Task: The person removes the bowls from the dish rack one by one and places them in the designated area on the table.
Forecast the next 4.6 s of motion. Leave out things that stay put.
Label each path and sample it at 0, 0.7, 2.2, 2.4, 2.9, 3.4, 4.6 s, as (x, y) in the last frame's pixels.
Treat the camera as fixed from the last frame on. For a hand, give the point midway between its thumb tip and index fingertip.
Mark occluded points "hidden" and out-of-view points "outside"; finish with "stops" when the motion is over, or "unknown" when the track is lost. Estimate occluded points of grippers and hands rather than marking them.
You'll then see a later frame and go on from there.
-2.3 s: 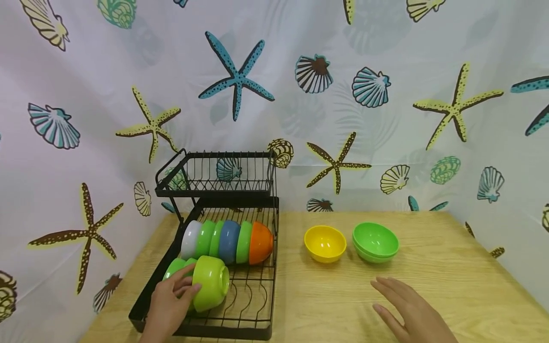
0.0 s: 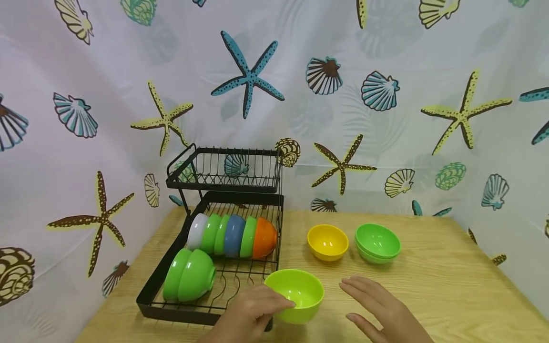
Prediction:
lime green bowl: (295, 293) (315, 304) (352, 282) (374, 274) (426, 253) (437, 245) (430, 246)
left hand: (289, 302) (311, 329) (294, 287) (288, 286) (277, 286) (271, 287) (270, 289)
right hand: (341, 292) (330, 323) (366, 300) (387, 293) (434, 272) (435, 259) (428, 258)

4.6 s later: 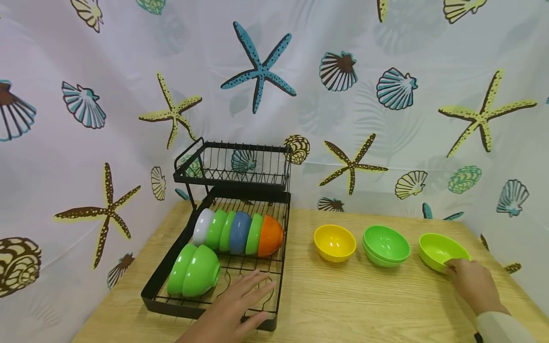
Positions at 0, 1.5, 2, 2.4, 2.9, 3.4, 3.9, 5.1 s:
green bowl: (202, 271) (202, 271) (207, 267) (207, 269) (211, 269) (230, 266) (273, 272) (318, 300)
left hand: (277, 290) (222, 249) (206, 256) (202, 266) (205, 266) (223, 262) (263, 270) (308, 312)
right hand: (438, 263) (382, 284) (378, 288) (379, 287) (378, 288) (372, 289) (365, 290) (348, 308)

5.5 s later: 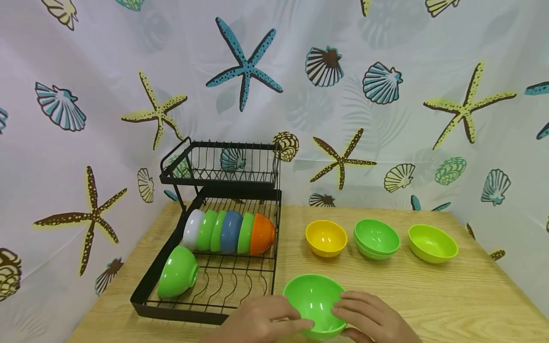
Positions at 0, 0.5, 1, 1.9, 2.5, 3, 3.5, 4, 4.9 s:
green bowl: (315, 305) (318, 309) (319, 308) (379, 232) (382, 229) (378, 231) stops
left hand: (311, 325) (310, 335) (308, 332) (280, 289) (277, 290) unknown
right hand: (334, 316) (336, 328) (336, 329) (380, 250) (382, 242) (378, 244) (377, 245) (375, 242) (362, 271)

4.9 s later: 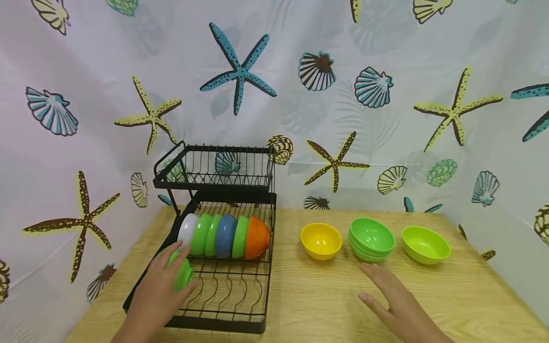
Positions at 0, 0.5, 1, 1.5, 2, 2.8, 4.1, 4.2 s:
green bowl: (179, 272) (173, 274) (174, 276) (176, 275) (182, 271) (227, 272) (297, 306) (301, 309)
left hand: (203, 259) (174, 268) (170, 272) (171, 270) (176, 268) (219, 271) (292, 319) (297, 325)
right hand: (356, 272) (351, 280) (350, 288) (349, 289) (348, 291) (344, 285) (323, 307) (321, 313)

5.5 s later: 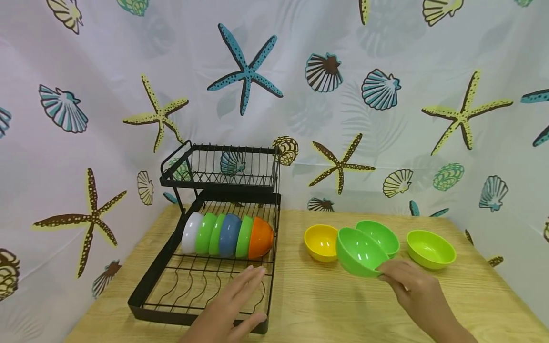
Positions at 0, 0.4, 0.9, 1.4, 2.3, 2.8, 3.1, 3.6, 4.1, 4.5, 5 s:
green bowl: (362, 252) (378, 232) (379, 231) (376, 235) stops
left hand: (269, 284) (263, 284) (254, 282) (254, 282) (259, 265) (260, 227) (261, 220) (261, 224) (259, 228) (255, 227) (250, 226)
right hand: (376, 271) (387, 245) (385, 243) (384, 247) (377, 254) (372, 272) (368, 281) (366, 287) (362, 292) stops

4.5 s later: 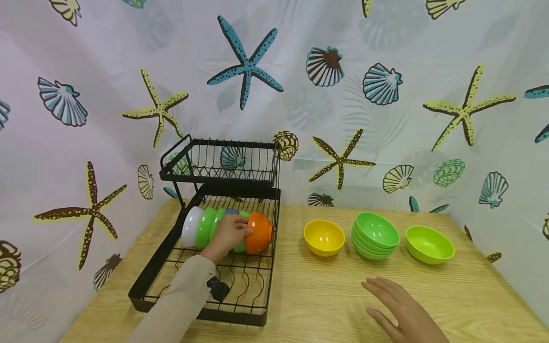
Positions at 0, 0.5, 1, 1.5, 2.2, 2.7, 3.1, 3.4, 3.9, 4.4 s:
orange bowl: (259, 232) (258, 232) (256, 228) (258, 226) (263, 236) (275, 264) (292, 290) (306, 304) (313, 306) (314, 298)
left hand: (255, 223) (250, 221) (246, 218) (247, 217) (254, 231) (267, 257) (281, 281) (292, 300) (299, 313) (299, 309)

